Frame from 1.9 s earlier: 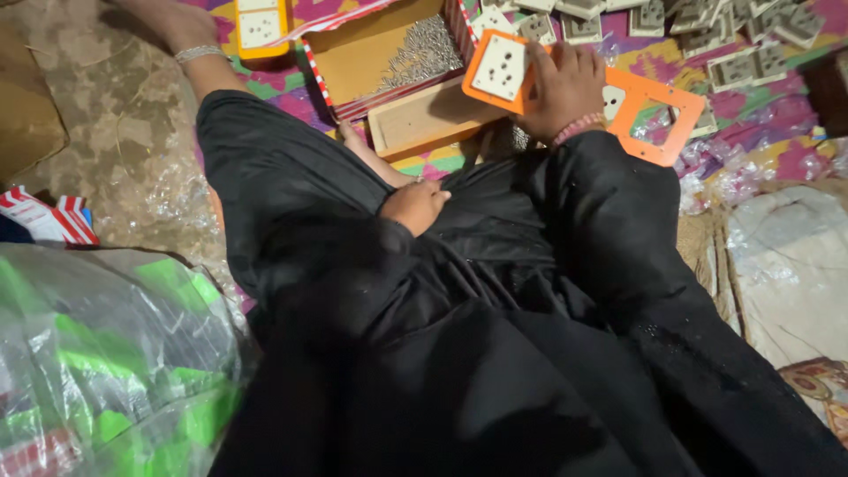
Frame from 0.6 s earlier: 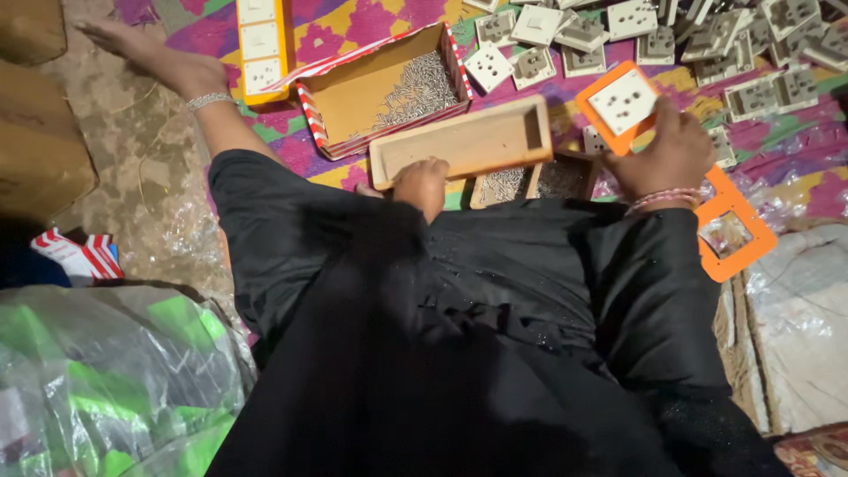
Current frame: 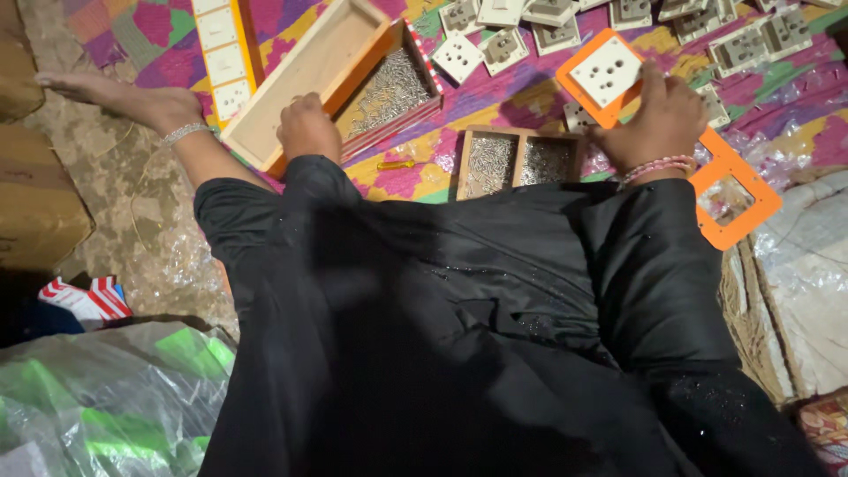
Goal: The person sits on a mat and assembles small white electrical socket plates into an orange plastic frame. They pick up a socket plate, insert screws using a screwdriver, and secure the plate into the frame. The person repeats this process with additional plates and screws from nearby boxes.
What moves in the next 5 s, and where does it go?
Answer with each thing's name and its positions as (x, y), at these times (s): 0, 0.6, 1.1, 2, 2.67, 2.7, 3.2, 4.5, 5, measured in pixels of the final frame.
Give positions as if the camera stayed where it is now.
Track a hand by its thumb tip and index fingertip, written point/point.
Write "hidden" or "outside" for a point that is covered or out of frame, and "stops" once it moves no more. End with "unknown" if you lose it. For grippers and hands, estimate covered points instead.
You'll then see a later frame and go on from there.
orange plastic frame with white socket plate: (669, 138) (657, 141) (605, 137) (561, 128) (552, 119) (549, 120) (511, 145) (491, 214) (549, 194)
two-compartment wooden screw tray: (519, 164) (522, 158) (430, 148) (426, 151) (438, 154) stops
left hand: (317, 112)/(319, 103) (475, 183)/(459, 170) (393, 173)/(383, 168) (467, 167)/(465, 168) (433, 158)/(433, 154) (432, 162)/(432, 156) (428, 177)/(426, 176) (330, 209)/(331, 207) (219, 211)/(214, 216)
right hand: (589, 130)/(649, 64) (576, 136)/(625, 70) (531, 136)/(566, 68) (495, 148)/(506, 72) (490, 142)/(507, 67) (488, 142)/(504, 67) (443, 173)/(452, 102) (450, 181)/(455, 103) (569, 106)/(558, 69)

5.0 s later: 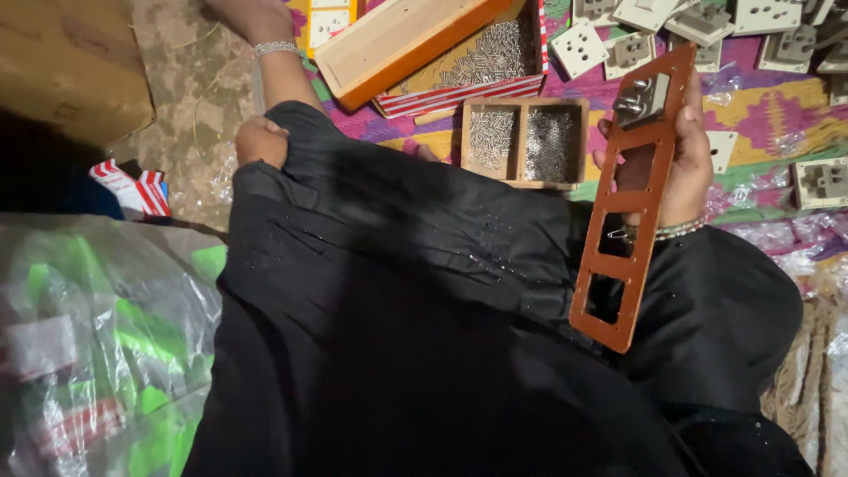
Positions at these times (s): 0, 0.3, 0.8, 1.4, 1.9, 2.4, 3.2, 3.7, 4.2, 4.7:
orange plastic frame with white socket plate: (632, 199) (622, 193) (618, 186) (611, 206) (574, 241) (564, 238) (560, 241) stops
left hand: (284, 132)/(278, 135) (229, 48)/(226, 38) outside/(150, 9) (386, 164)/(383, 161) (531, 134)/(528, 131) (535, 128)/(532, 131) (545, 127)/(534, 129) (550, 130)/(549, 126) (532, 129)/(532, 130) (524, 130)/(524, 137)
right hand: (691, 111)/(687, 71) (672, 105)/(671, 63) (663, 99)/(660, 62) (663, 116)/(638, 84) (586, 154)/(564, 120) (572, 156)/(553, 126) (565, 161)/(547, 132) (566, 156)/(544, 128) (551, 159)/(535, 133) (553, 158)/(536, 133)

